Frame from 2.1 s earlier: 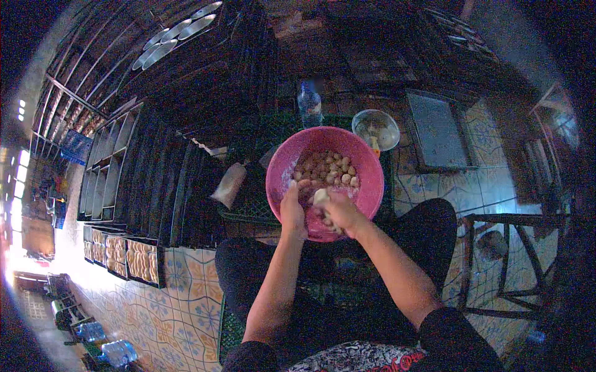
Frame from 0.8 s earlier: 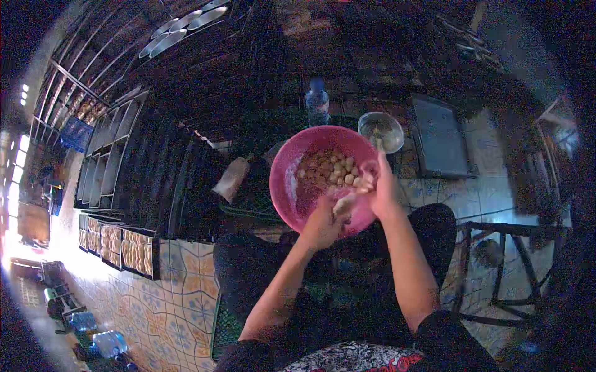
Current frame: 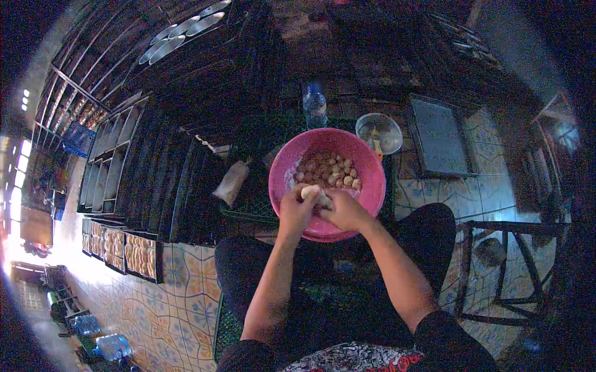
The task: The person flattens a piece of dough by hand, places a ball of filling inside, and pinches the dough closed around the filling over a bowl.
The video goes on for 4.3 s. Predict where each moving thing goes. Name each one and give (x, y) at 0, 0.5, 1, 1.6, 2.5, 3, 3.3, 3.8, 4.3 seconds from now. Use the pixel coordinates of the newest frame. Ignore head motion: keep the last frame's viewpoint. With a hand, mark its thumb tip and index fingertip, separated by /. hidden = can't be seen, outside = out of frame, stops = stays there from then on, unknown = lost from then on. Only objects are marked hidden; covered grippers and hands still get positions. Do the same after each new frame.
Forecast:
piece of pale dough: (314, 194) (310, 202) (306, 198) (301, 203) (312, 205) (309, 199) (312, 202) (313, 199) (309, 208)
left hand: (322, 189)/(318, 188) (291, 175)/(309, 181) (282, 178)/(300, 192) (276, 180)/(295, 180) (280, 180)/(297, 185) (274, 174)/(291, 165) (307, 189)/(319, 188) (296, 178)/(310, 176) (276, 184)/(286, 198)
right hand: (318, 209)/(314, 192) (309, 217)/(309, 204) (309, 203)/(312, 188) (297, 198)/(298, 197) (314, 207)/(321, 208) (317, 205)/(314, 201) (320, 216)/(323, 197) (321, 210)/(323, 197) (311, 201)/(322, 207)

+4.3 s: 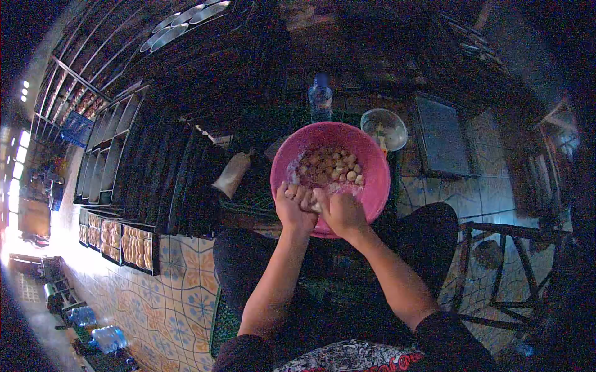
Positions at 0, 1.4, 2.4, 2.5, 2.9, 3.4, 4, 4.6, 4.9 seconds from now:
piece of pale dough: (315, 204) (314, 196) (319, 212) (325, 216) (316, 198) (313, 209) (313, 203) (309, 206) (307, 206)
left hand: (281, 178)/(291, 193) (297, 175)/(316, 175) (281, 175)/(294, 185) (281, 172)/(293, 181) (289, 168)/(304, 166) (280, 175)/(292, 183) (272, 170)/(287, 180) (274, 162)/(288, 172) (270, 165)/(286, 167)
right hand: (318, 196)/(328, 203) (325, 206)/(328, 196) (319, 196)/(320, 206) (320, 205)/(321, 212) (320, 202)/(327, 205) (315, 208)/(319, 207) (318, 201)/(325, 201) (322, 212)/(321, 198) (311, 205)/(315, 207)

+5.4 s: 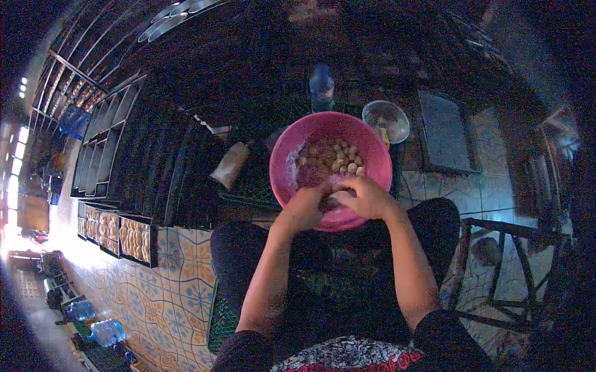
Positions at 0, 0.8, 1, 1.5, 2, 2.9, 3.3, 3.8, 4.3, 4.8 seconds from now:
piece of pale dough: (337, 196) (319, 176) (318, 195) (321, 181) (314, 181) (318, 176) (316, 181) (316, 175) (333, 172) (343, 176)
left hand: (335, 202)/(334, 184) (324, 178)/(321, 163) (323, 201)/(323, 181) (319, 171)/(313, 166) (307, 163)/(326, 170) (324, 172)/(331, 175) (310, 166)/(321, 171) (319, 170)/(320, 169) (302, 158)/(314, 156) (303, 159)/(316, 161)
right hand: (337, 196)/(337, 189) (335, 181)/(328, 158) (330, 206)/(316, 184) (337, 192)/(329, 178) (317, 199)/(320, 171) (330, 188)/(327, 174) (320, 188)/(312, 179) (326, 198)/(327, 195) (333, 174)/(335, 171) (346, 159)/(331, 167)

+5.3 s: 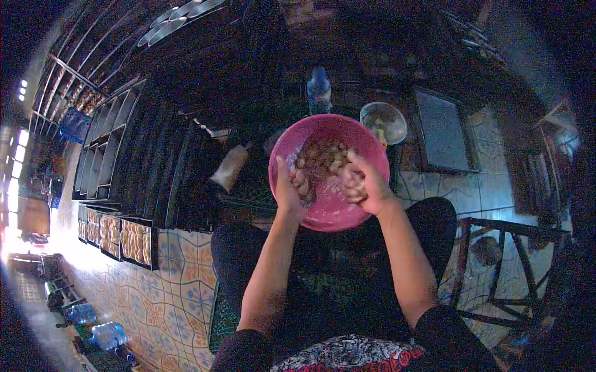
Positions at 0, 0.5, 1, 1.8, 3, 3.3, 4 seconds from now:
piece of pale dough: (354, 183) (347, 168) (344, 168) (348, 166) (328, 191) (328, 192) hidden
smaller piece of pale dough: (303, 187) (321, 178) (301, 173) (297, 181) hidden hidden (329, 205)
left hand: (276, 152)/(298, 176) (318, 167)/(329, 169) (300, 160)/(309, 170) (278, 151)/(296, 170) (303, 179)/(316, 159) (312, 185)/(327, 165) (363, 214)/(360, 171)
right hand: (349, 158)/(343, 170) (362, 148)/(342, 148) (345, 158)/(346, 168) (344, 156)/(341, 166) (320, 173)/(344, 140) (324, 166)/(338, 141) (387, 146)/(369, 133)

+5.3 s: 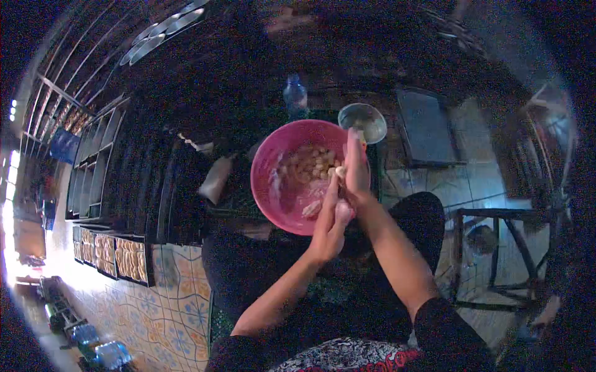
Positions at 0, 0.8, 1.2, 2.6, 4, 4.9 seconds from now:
piece of pale dough: (340, 172) (302, 185) (308, 187) (303, 191) (334, 174) (309, 184)
left hand: (339, 201)/(332, 173) (301, 191)/(302, 184) (309, 188)/(304, 176) (303, 190)/(302, 183) (296, 198)/(294, 196) (308, 179)/(306, 174)
right hand: (348, 138)/(345, 135) (316, 186)/(311, 175) (317, 187)/(315, 179) (313, 194)/(309, 184) (336, 175)/(335, 170) (315, 187)/(316, 177)

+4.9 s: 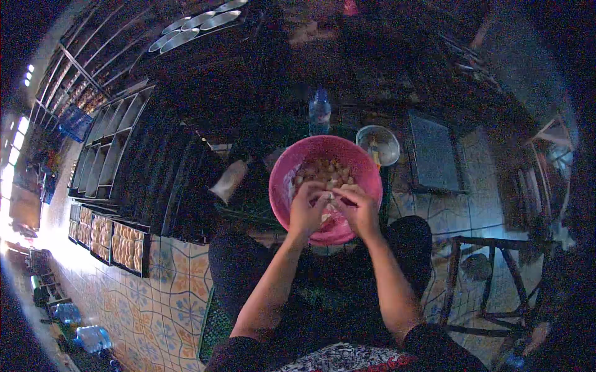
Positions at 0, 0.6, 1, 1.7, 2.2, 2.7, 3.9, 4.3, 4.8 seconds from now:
left hand: (329, 191)/(327, 185) (326, 191)/(329, 194) (327, 196)/(320, 186) (328, 199)/(328, 191) (337, 204)/(334, 193) (328, 197)/(324, 190) (321, 191)/(328, 192) (323, 194)/(321, 191) (325, 195)/(324, 190)

